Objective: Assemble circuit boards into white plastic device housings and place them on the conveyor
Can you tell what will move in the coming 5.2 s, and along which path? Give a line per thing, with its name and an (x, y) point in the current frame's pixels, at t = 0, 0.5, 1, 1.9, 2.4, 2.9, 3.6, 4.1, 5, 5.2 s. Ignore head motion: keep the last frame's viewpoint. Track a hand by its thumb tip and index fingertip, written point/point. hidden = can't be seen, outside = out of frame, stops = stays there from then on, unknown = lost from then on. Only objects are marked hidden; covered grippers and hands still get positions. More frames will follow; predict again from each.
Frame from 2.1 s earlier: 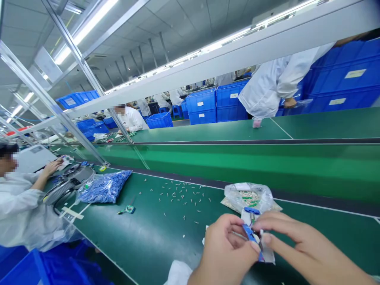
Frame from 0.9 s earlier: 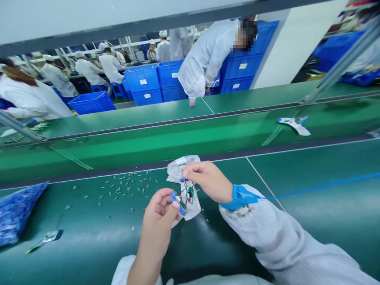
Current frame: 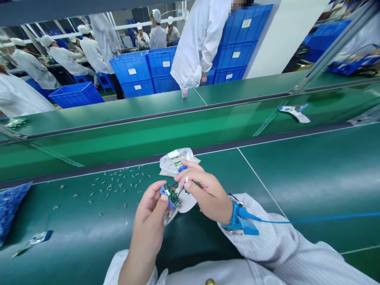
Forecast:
white plastic housing with wired circuit board and blue display: (180, 199) (180, 208) (186, 216) (189, 221) (189, 221) (191, 215) (195, 220) (224, 145) (234, 133) (234, 133)
left hand: (168, 191)/(165, 182) (173, 202)/(170, 186) (176, 209)/(176, 189) (174, 215)/(180, 189) (177, 212)/(182, 187) (194, 225)/(185, 183) (194, 222)/(190, 191) (178, 218)/(182, 211) (161, 219)/(153, 236) (159, 223)/(161, 237)
right hand: (182, 181)/(179, 190) (183, 193)/(190, 208) (187, 202)/(203, 215) (188, 206)/(209, 218) (191, 203)/(207, 219) (193, 202)/(208, 219) (195, 210)/(209, 231) (231, 127)/(230, 133) (236, 172)/(236, 172) (236, 171)/(236, 172)

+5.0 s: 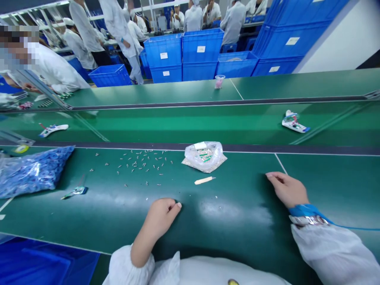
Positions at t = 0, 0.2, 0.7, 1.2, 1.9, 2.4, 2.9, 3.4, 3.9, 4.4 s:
left hand: (179, 202)/(171, 215) (177, 206)/(176, 218) (184, 206)/(180, 216) (183, 203)/(178, 213) (184, 202)/(178, 211) (185, 204)/(179, 209) (185, 203)/(180, 208) (182, 201)/(179, 207) (179, 198)/(178, 207) (178, 198)/(179, 204)
right hand: (267, 177)/(267, 178) (268, 176)/(266, 177) (226, 202)/(222, 197) (218, 194)/(216, 197) (224, 208)/(217, 201) (220, 203)/(218, 208) (221, 202)/(216, 209) (217, 194)/(216, 201) (217, 147)/(212, 153) (219, 164)/(214, 193)

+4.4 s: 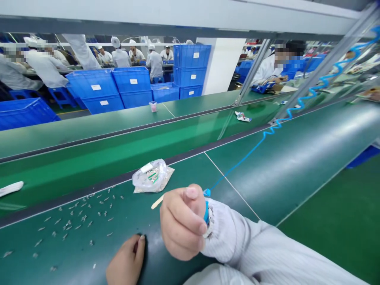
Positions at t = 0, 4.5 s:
left hand: (140, 239)/(144, 245) (164, 260)/(179, 274)

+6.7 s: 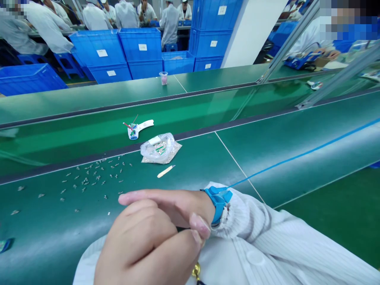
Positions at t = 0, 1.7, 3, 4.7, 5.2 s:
white plastic housing with wired circuit board and blue display: (138, 129) (138, 129) (138, 129) (201, 113) (199, 124)
left hand: (196, 225)/(203, 240) (219, 238)/(207, 251) (183, 203)/(187, 205) unknown

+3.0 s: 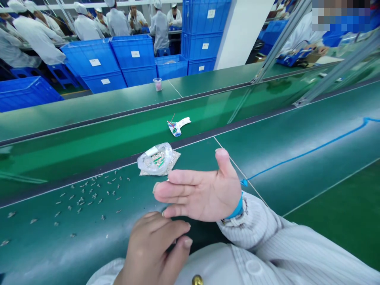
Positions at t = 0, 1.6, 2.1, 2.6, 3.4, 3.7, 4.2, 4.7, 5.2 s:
white plastic housing with wired circuit board and blue display: (178, 126) (197, 120) (196, 134) (188, 212) (170, 214) (173, 203) (167, 201) (167, 203) (171, 208)
right hand: (214, 146)/(169, 177) (201, 118)/(202, 114) (200, 132)/(200, 132) (183, 209)/(184, 207) (159, 204)/(164, 206) (162, 177)/(164, 182) (171, 192)/(162, 194) (165, 205)/(162, 210) (168, 197)/(168, 204)

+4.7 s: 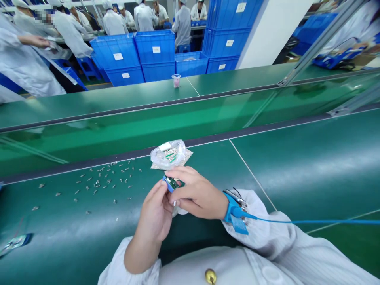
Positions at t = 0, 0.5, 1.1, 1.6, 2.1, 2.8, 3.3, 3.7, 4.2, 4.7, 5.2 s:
white plastic housing with wired circuit board and blue display: (178, 198) (181, 203) (184, 209) (186, 214) (185, 214) (196, 209) (190, 200) (183, 201) (190, 199) (198, 172) (228, 120)
left hand: (172, 181)/(172, 181) (166, 180)/(170, 176) (170, 198)/(173, 180) (173, 200)/(175, 178) (174, 206)/(172, 180) (191, 213)/(188, 185) (176, 201)/(173, 178) (176, 204)/(172, 181) (180, 200)/(179, 178) (182, 203)/(181, 181) (188, 216)/(192, 208)
right hand: (175, 199)/(171, 204) (180, 192)/(178, 199) (184, 191)/(188, 205) (185, 194)/(195, 207) (187, 197)/(199, 210) (197, 201)/(206, 219) (187, 194)/(182, 209) (192, 201)/(184, 214) (191, 196)/(188, 212) (203, 151)/(203, 157) (222, 153)/(223, 161)

